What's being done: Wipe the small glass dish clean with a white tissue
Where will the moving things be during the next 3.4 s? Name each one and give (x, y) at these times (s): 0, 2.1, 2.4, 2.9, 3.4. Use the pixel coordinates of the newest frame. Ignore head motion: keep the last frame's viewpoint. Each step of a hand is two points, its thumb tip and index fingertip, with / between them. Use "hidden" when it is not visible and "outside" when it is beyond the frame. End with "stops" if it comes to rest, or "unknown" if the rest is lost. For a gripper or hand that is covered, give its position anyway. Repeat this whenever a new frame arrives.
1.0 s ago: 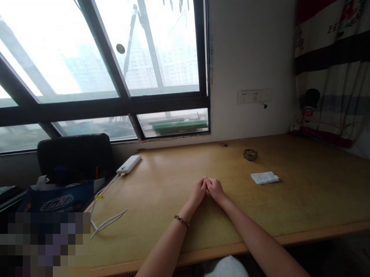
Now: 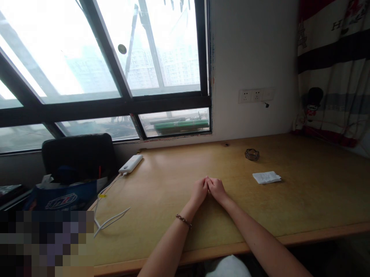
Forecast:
small faceted glass dish: (252, 155) (252, 155) (252, 152) (211, 158) (170, 164)
white tissue: (267, 178) (212, 177) (208, 184) (207, 185) (205, 187)
left hand: (208, 179)/(210, 185) (240, 164)/(239, 168) (264, 161)/(261, 150) unknown
right hand: (207, 177)/(206, 186) (207, 196)/(202, 185) (201, 201)/(200, 189) (210, 192)/(205, 182) (210, 188)/(206, 187)

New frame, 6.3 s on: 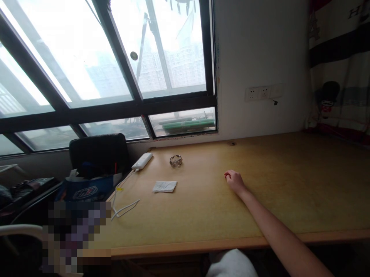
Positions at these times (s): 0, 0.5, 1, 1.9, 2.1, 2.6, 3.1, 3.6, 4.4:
white tissue: (165, 186) (165, 186) (165, 186) (165, 186) (165, 186) (165, 186) (165, 186) (213, 174) (216, 176)
right hand: (228, 175)/(225, 176) (229, 175)/(225, 176) (228, 176)/(224, 177) (217, 172)/(217, 180) (217, 175)/(217, 182) (217, 176)/(218, 184) (217, 177)/(218, 185) (220, 175)/(220, 179) (218, 177)/(218, 179)

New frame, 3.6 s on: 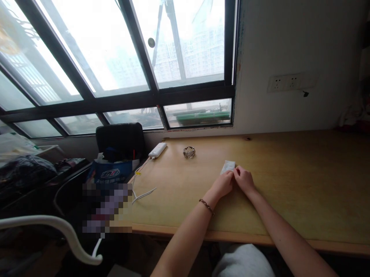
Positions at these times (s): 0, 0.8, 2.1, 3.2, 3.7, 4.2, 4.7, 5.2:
small faceted glass dish: (189, 152) (189, 152) (189, 152) (189, 152) (189, 152) (190, 151) (194, 153) (231, 164)
left hand: (231, 179)/(235, 176) (228, 175)/(228, 174) (228, 169)/(229, 169) (226, 171)/(223, 163) (225, 169)/(223, 162) (194, 157)/(190, 150) (197, 158)/(197, 154) (232, 176)/(236, 171)
right hand: (235, 170)/(235, 174) (233, 171)/(233, 173) (229, 172)/(229, 170) (238, 165)/(235, 165) (237, 166)/(234, 164) (237, 166)/(236, 165) (240, 163)/(236, 162) (236, 165)/(234, 162)

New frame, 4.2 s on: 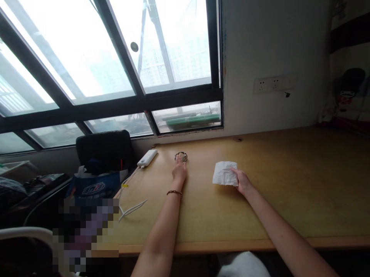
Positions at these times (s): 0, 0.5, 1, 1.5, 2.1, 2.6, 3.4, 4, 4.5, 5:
small faceted glass dish: (181, 158) (185, 159) (223, 168) (221, 172) (219, 171) (215, 169) (216, 169) (215, 168) (225, 171) (222, 174)
left hand: (186, 164)/(182, 156) (189, 164)/(189, 160) (225, 181)/(228, 175) (221, 175)/(219, 174) (224, 178)/(218, 173) (218, 173)/(215, 172) (221, 176)/(216, 171) (220, 176)/(215, 171) (227, 182)/(221, 174) (221, 177)/(220, 171)
right hand: (230, 169)/(228, 168) (233, 166)/(229, 165) (228, 169)/(226, 166) (229, 168)/(225, 167) (224, 172)/(225, 173) (225, 172)/(223, 177) (221, 175)/(218, 172) (227, 169)/(227, 168) (223, 175)/(223, 176) (222, 175)/(222, 179)

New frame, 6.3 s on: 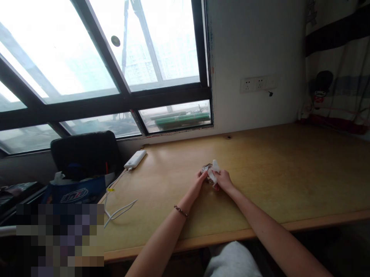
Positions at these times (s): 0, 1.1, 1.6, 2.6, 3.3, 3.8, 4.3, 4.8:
left hand: (210, 173)/(212, 170) (212, 176)/(213, 173) (208, 173)/(210, 178) (211, 175)/(208, 180) (208, 174)/(210, 177) (204, 171)/(206, 171) (203, 173)/(206, 181) (210, 176)/(210, 180)

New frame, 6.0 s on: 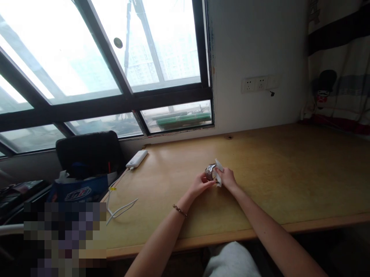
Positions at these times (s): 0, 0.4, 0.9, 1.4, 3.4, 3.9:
small faceted glass dish: (212, 172) (213, 177) (213, 170) (214, 173) (220, 177) (217, 182)
white tissue: (219, 172) (214, 171) (219, 171) (216, 168) (209, 173) (206, 183)
left hand: (215, 181)/(215, 176) (212, 178)/(210, 180) (215, 179)/(213, 174) (214, 179)/(211, 174) (203, 171)/(207, 171) (209, 174)/(212, 174)

